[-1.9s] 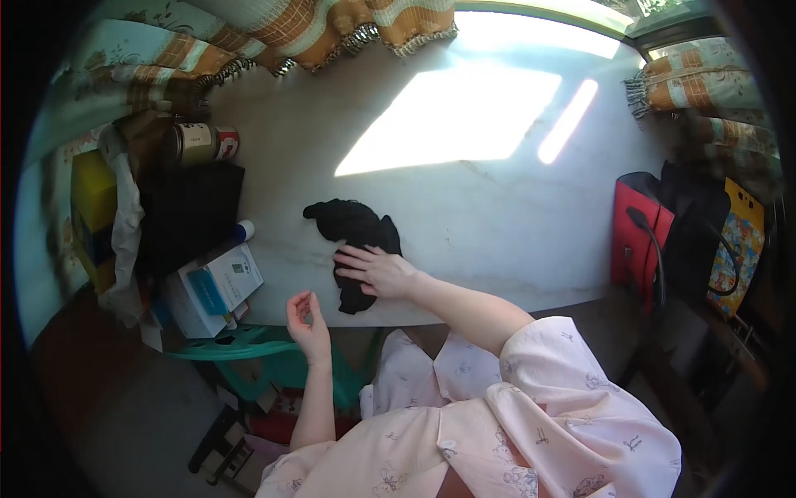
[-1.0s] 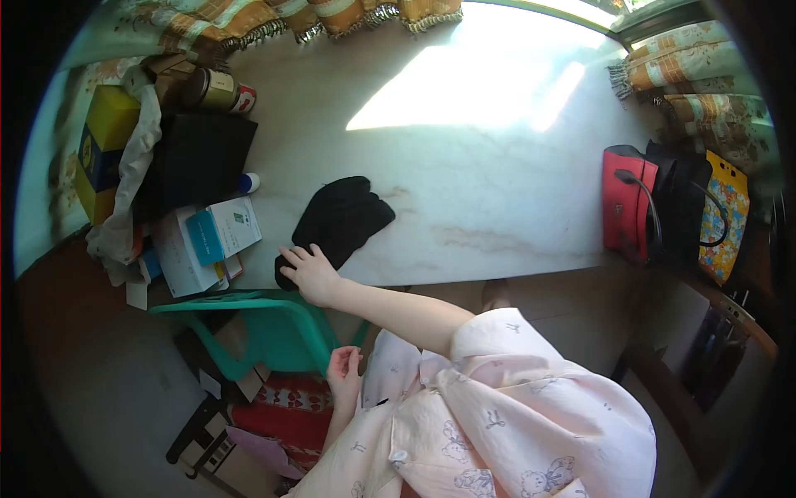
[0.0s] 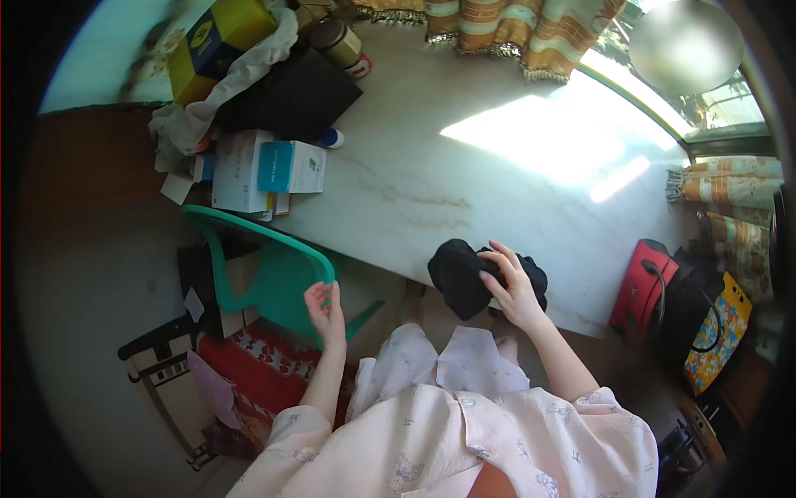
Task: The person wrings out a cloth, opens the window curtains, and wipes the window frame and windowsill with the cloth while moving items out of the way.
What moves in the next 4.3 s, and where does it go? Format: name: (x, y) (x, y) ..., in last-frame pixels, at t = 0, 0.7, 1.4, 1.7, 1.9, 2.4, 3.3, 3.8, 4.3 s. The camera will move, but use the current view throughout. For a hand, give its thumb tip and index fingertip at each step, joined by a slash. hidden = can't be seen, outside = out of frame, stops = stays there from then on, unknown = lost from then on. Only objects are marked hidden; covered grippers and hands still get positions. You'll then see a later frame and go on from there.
black cloth: (479, 276) (357, 222) (499, 259) (476, 204) (551, 133) (634, 190) (583, 245) (627, 278) (480, 231)
red and black handbag: (644, 291) (644, 291) (644, 291) (644, 291) (644, 291) (644, 291) (669, 312) (634, 225) (448, 217)
left hand: (338, 284)/(328, 283) (335, 326)/(335, 326) (428, 310)/(428, 309) (465, 290)/(464, 290) (478, 279)/(475, 280) (537, 275)/(533, 275) (706, 329)/(707, 321) (728, 222)/(731, 160) (239, 170)/(207, 100)
right hand: (488, 277)/(483, 259) (311, 242)/(299, 231) (474, 287)/(482, 262) (459, 213)/(453, 190) (540, 130)/(543, 110) (618, 186)/(636, 180) (570, 252)/(587, 233) (626, 289)/(635, 276) (451, 255)/(459, 230)

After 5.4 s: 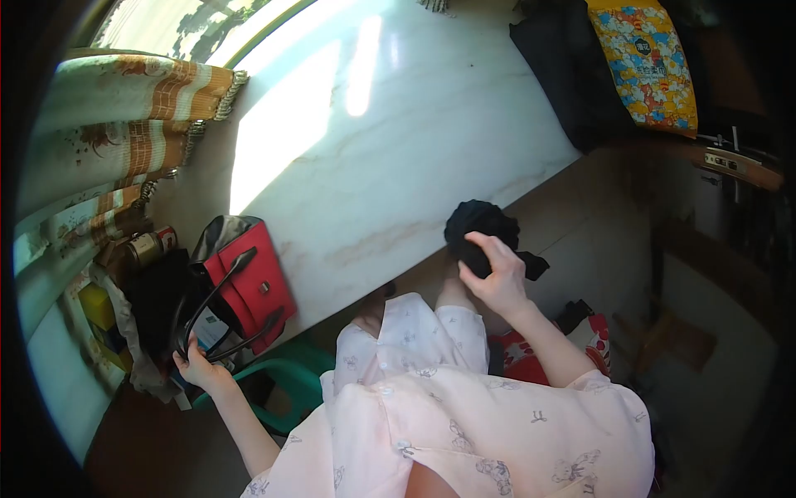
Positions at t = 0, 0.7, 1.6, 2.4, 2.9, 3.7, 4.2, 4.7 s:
black cloth: (485, 237) (457, 154) (340, 154) (576, 222) (467, 102) (503, 16) (503, 7) (488, 45)
red and black handbag: (241, 286) (240, 286) (253, 269) stops
floral curtain with orange fringed border: (435, 6) (435, 6) (435, 6) (435, 6) outside hidden outside outside
left hand: (188, 334)/(181, 342) (201, 331)/(186, 333) (310, 264)/(279, 252) outside outside unknown
right hand: (469, 264)/(472, 236) (449, 160)/(451, 141) (335, 166)/(322, 146) (573, 218)/(580, 215) (438, 127)/(426, 103) outside outside (469, 68)/(476, 46)

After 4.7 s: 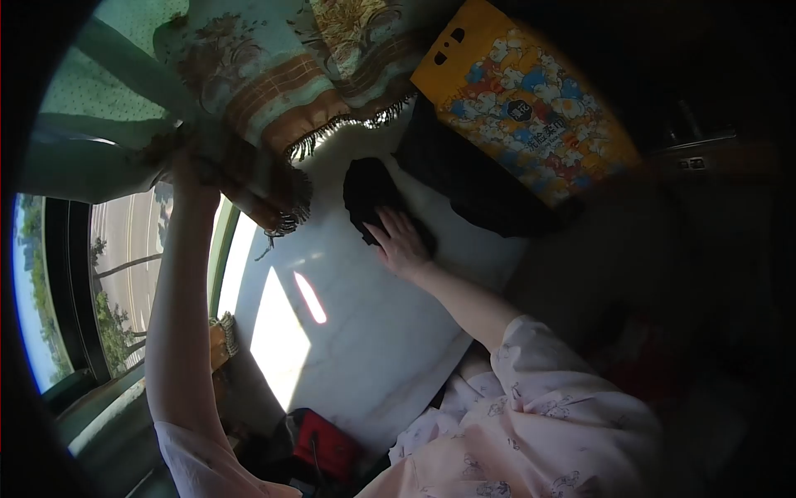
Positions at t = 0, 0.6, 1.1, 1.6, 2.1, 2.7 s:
black cloth: (381, 205) (569, 274) (536, 260) (443, 249) (554, 296) (384, 401)
floral curtain with orange fringed border: (230, 106) outside stops
black fabric bag: (466, 181) (484, 198) (481, 185) (475, 194) (475, 180) (475, 180)
yellow cartoon-print package: (522, 106) (524, 118) (557, 125) (556, 128) (528, 116) (528, 116)
left hand: (201, 137)/(207, 129) (503, 191)/(518, 165) (571, 105)/(639, 51) (530, 100)/(598, 45) (405, 433)/(396, 433) (511, 462)/(511, 458)
right hand: (379, 244)/(371, 217) (559, 276)/(564, 261) (532, 281)/(537, 249) (454, 270)/(440, 251) (550, 287)/(542, 273) (382, 408)/(363, 406)

